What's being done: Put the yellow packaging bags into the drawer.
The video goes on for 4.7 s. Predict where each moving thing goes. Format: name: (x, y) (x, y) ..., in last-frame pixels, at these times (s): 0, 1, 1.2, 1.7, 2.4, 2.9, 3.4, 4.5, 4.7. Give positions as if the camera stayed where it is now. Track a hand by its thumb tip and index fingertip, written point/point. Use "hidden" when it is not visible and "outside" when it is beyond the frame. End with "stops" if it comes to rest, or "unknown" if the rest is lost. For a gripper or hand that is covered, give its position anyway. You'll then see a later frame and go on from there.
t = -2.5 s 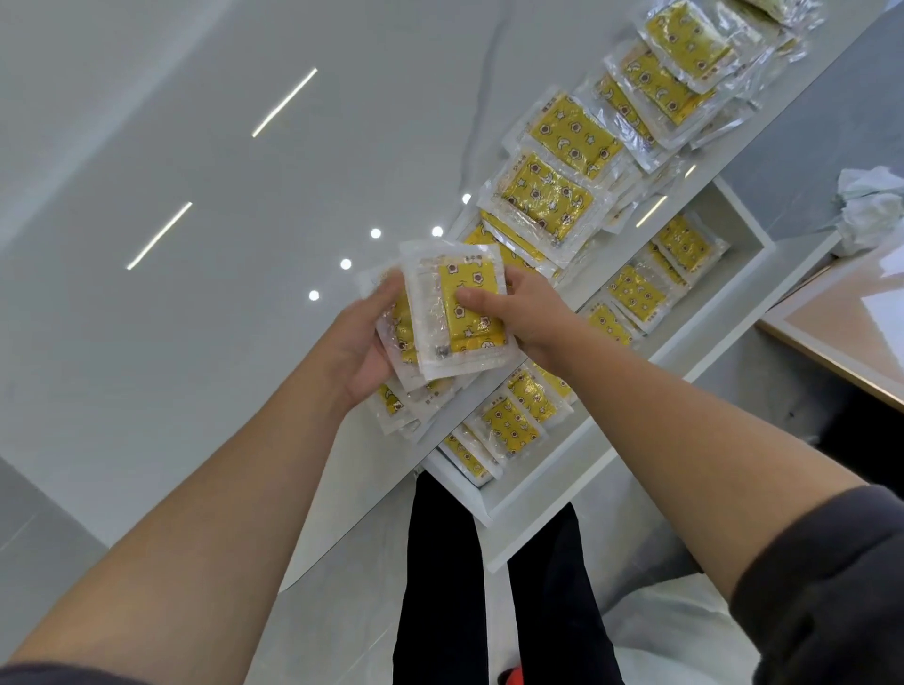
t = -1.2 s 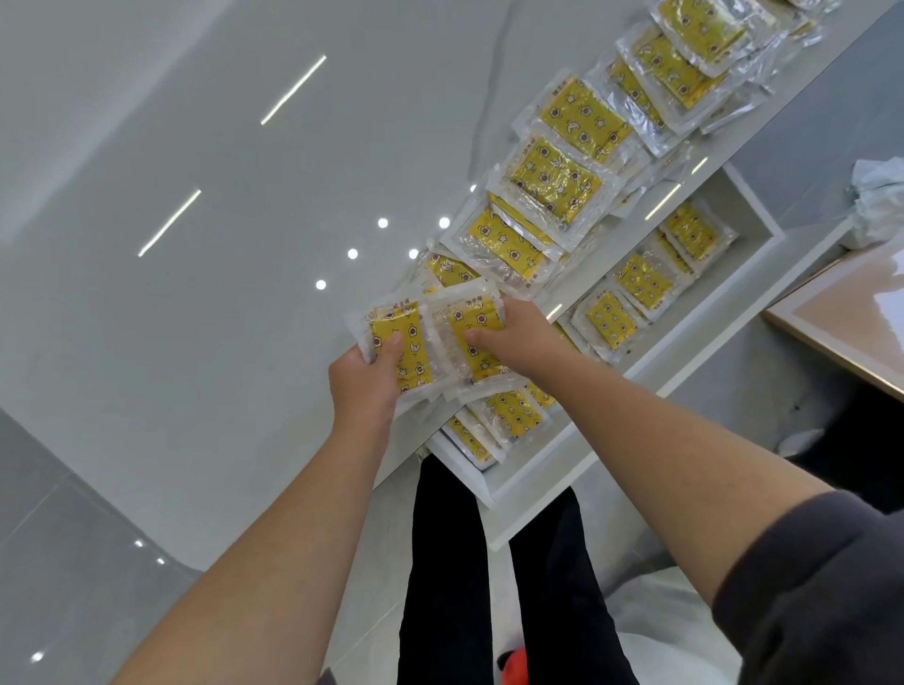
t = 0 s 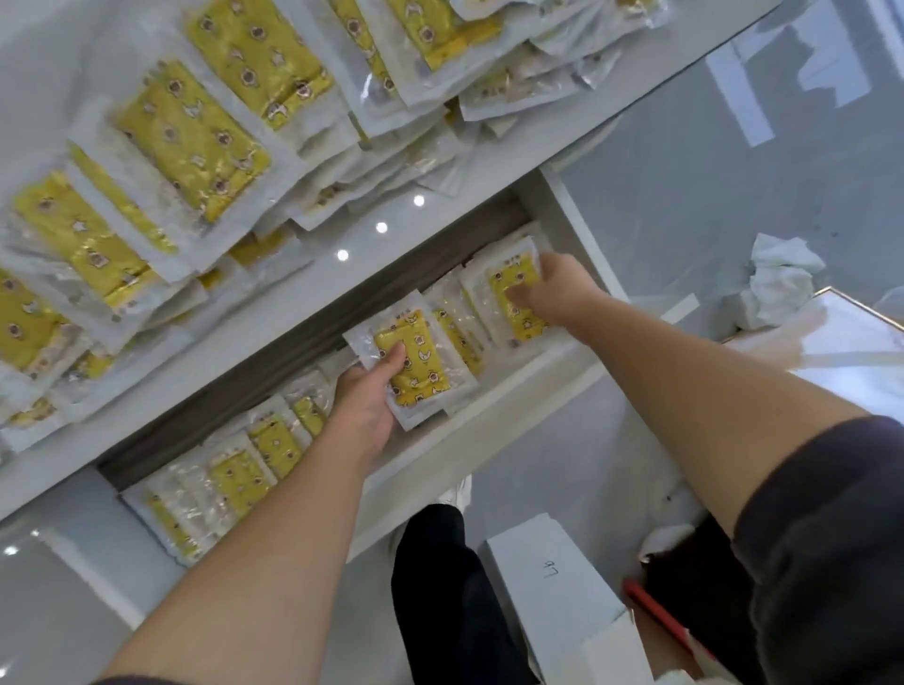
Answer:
yellow packet bunch: (412, 360) (270, 465) (240, 484) (189, 519) stops
yellow packet with clear edges: (516, 294) (393, 381) (349, 413) (289, 436) stops
left hand: (408, 347)/(409, 348) (257, 460)/(224, 460) (219, 481)/(193, 480) (171, 515)/(133, 531) outside outside outside outside outside
right hand: (505, 288)/(525, 261) (410, 368)/(421, 371) (364, 400)/(369, 401) (319, 408)/(338, 411) outside outside outside outside outside

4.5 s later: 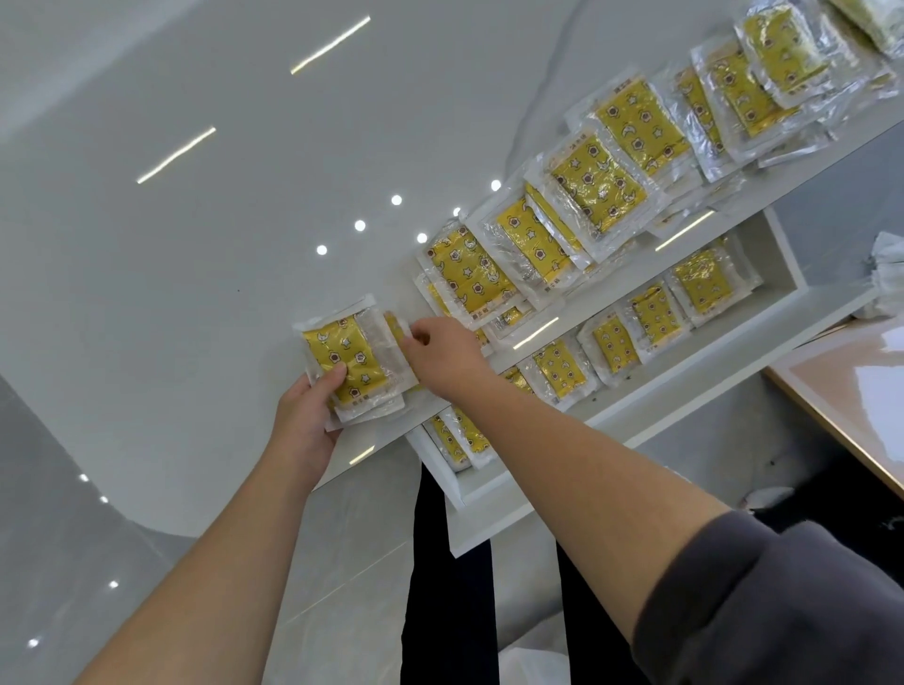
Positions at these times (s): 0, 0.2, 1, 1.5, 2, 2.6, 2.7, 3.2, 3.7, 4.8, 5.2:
yellow packet bunch: (349, 359) (350, 344) (409, 268) (414, 263) (404, 312) (497, 441) (486, 429) (483, 409) (484, 408) hidden hidden
yellow packet bunch: (401, 339) (415, 351) (494, 307) (482, 318) (483, 349) (573, 391) (567, 379) (521, 384) stops
left hand: (348, 368)/(352, 357) (348, 351)/(358, 342) (399, 273)/(405, 265) (414, 269)/(417, 268) (398, 327)/(424, 313) (501, 452)/(488, 446) (494, 435)/(477, 436) (479, 409)/(452, 417) (458, 462)/(431, 456) (681, 174)/(688, 187) (793, 50)/(770, 15)
right hand: (408, 337)/(412, 361) (417, 348)/(426, 367) (505, 292)/(508, 301) (489, 306)/(498, 316) (481, 345)/(474, 334) (578, 397)/(583, 386) (571, 384)/(582, 371) (534, 382)/(551, 355) (594, 356)/(599, 365) (732, 212)/(713, 209) outside

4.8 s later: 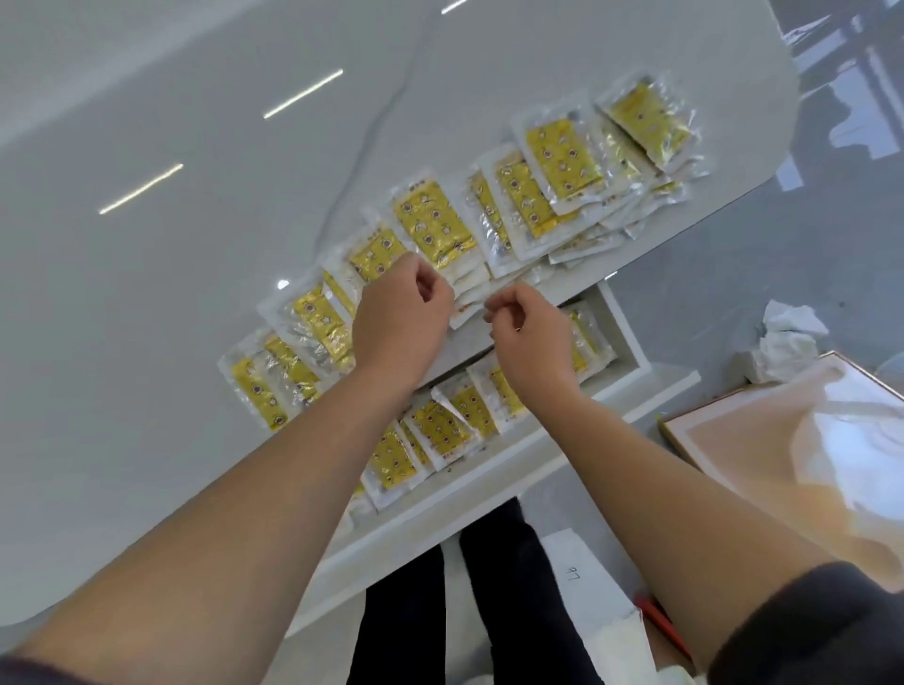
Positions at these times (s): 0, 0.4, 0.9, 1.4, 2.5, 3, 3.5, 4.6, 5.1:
yellow packet bunch: (619, 155) (619, 155) (619, 155) hidden (663, 136) (682, 95) (725, 28) (501, 411) (502, 395)
yellow packet bunch: (564, 155) (564, 155) (627, 123) (650, 134) (705, 166) (724, 159) (682, 184) (552, 362) (566, 349)
left hand: (436, 278)/(441, 290) (554, 166)/(535, 133) (592, 136)/(547, 112) (667, 76)/(648, 86) (685, 86)/(672, 82) (685, 59)/(689, 51) outside (496, 383)/(491, 392) (491, 366)/(497, 362)
right hand: (506, 309)/(485, 306) (663, 159)/(665, 128) (645, 133)/(678, 87) (679, 127)/(673, 122) (744, 156)/(722, 154) (782, 139)/(732, 144) (720, 173)/(709, 157) (563, 364)/(567, 361) (568, 352)/(574, 343)

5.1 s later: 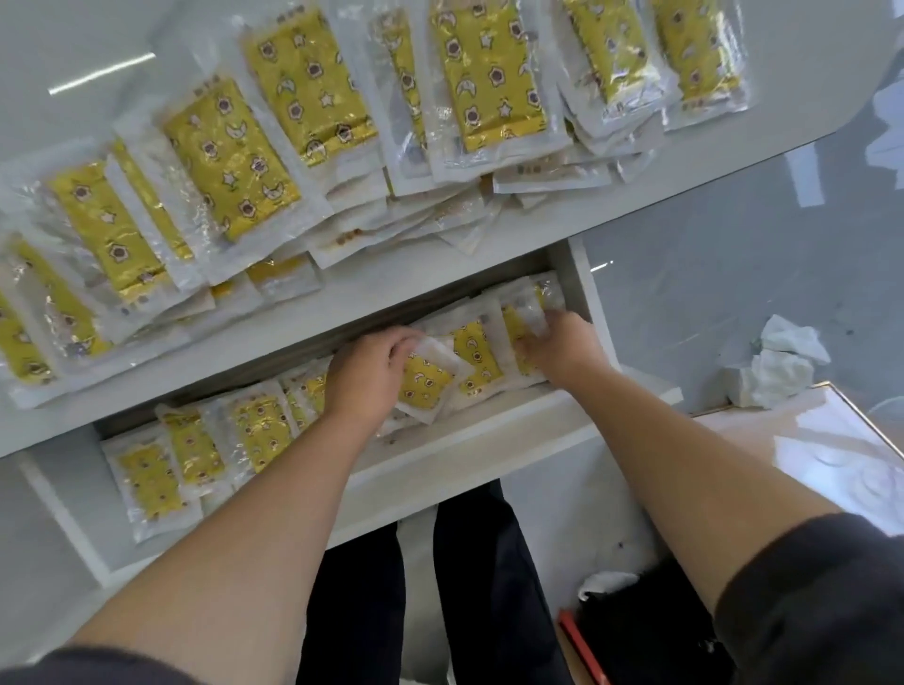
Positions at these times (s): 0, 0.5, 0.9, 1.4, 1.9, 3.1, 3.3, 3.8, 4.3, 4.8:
yellow packet bunch: (422, 379) (388, 399) (334, 422) (323, 420) hidden hidden hidden hidden hidden hidden
yellow packet bunch: (523, 332) (532, 316) (532, 328) stops
yellow packet with clear edges: (696, 45) (696, 45) (696, 45) (696, 45) (696, 45) (696, 45) (696, 45) (618, 66) (673, 73) (660, 63)
yellow packet bunch: (609, 42) (609, 42) (609, 42) (609, 42) (609, 42) (630, 42) (623, 51) (746, 7) (803, 7) (818, 83)
left hand: (411, 337)/(423, 334) (372, 370)/(394, 364) (324, 380)/(339, 374) (304, 421)/(325, 369) (553, 141)/(559, 119) outside outside outside outside outside
right hand: (520, 336)/(531, 325) (509, 345)/(510, 268) (415, 350)/(382, 324) (435, 368)/(406, 348) (676, 108)/(658, 81) outside/(643, 33) (622, 38)/(618, 36) (740, 15)/(729, 6) (780, 14)/(790, 2) (800, 97)/(758, 93)

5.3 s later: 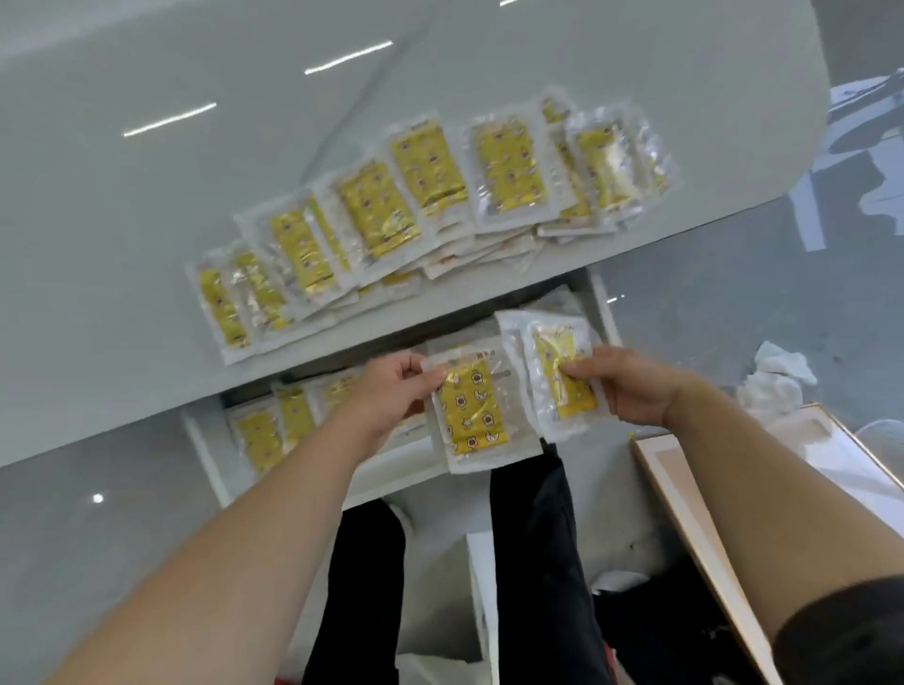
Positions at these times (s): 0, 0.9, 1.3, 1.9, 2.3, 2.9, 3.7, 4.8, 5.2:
yellow packet with clear edges: (473, 404) (303, 418) (296, 431) (320, 418) hidden hidden hidden hidden hidden
yellow packet bunch: (562, 371) (377, 403) (369, 403) (397, 392) (426, 381) (454, 373) stops
yellow packet with clear edges: hidden hidden hidden hidden hidden (507, 155) (507, 155) (513, 172) (556, 150)
yellow packet bunch: (614, 162) (614, 162) (614, 162) (614, 162) (614, 162) (614, 162) (610, 180) (624, 164) (621, 174)
left hand: (439, 379)/(440, 381) (271, 409)/(253, 416) (265, 402)/(253, 413) (293, 387)/(291, 385) (339, 399)/(348, 355) (408, 365)/(424, 360) (617, 117)/(600, 87) (522, 131)/(506, 105) (567, 94)/(565, 91)
right hand: (560, 377)/(542, 371) (370, 400)/(395, 381) (367, 404)/(385, 392) (403, 393)/(411, 361) (433, 373)/(449, 353) (517, 347)/(507, 339) (638, 142)/(666, 107) (645, 146)/(636, 149) (646, 158)/(623, 163)

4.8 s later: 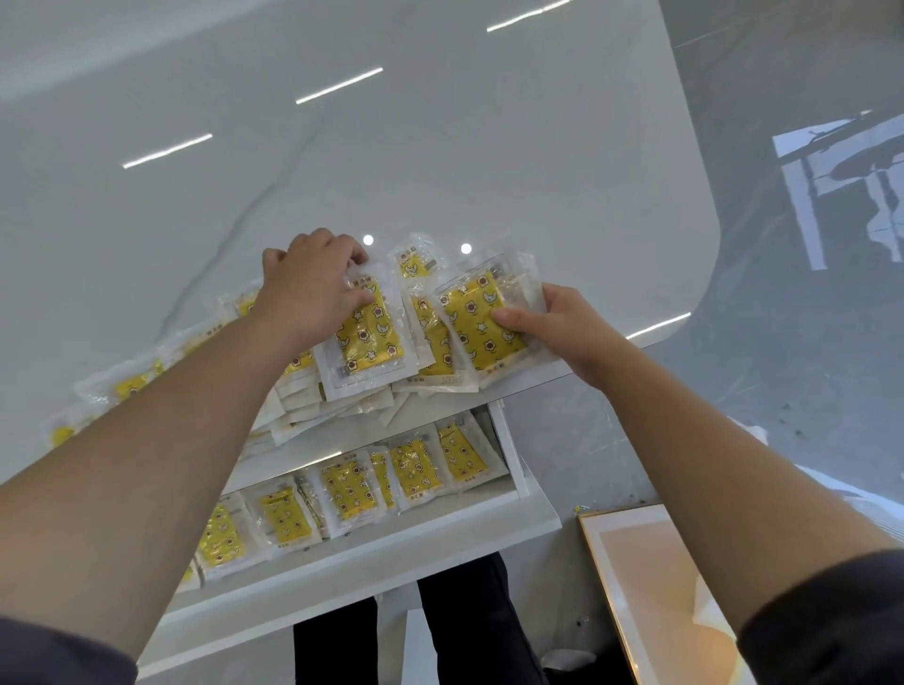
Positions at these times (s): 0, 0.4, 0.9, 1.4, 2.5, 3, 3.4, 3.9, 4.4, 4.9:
yellow packet with clear edges: (367, 329) (382, 335) (353, 520) (336, 511) (352, 494) (350, 495) (350, 494) (363, 489) (360, 489) hidden
yellow packet bunch: (483, 319) (471, 340) (397, 532) (382, 505) (399, 486) (390, 488) stops
left hand: (376, 287)/(364, 257) (399, 272)/(396, 270) (376, 441)/(363, 443) (323, 460)/(324, 462) (340, 475)/(343, 456) (333, 479)/(336, 456) (333, 478)/(336, 454) (343, 476)/(334, 460) (312, 489)/(318, 452) (283, 466)/(293, 460)
right hand: (492, 313)/(491, 308) (484, 336)/(475, 325) (421, 527)/(418, 492) (404, 487)/(426, 472) (442, 461)/(449, 473) (492, 466)/(502, 450) (437, 460)/(462, 431) (412, 467)/(414, 432) (391, 497)/(355, 461) (359, 430)/(343, 420)

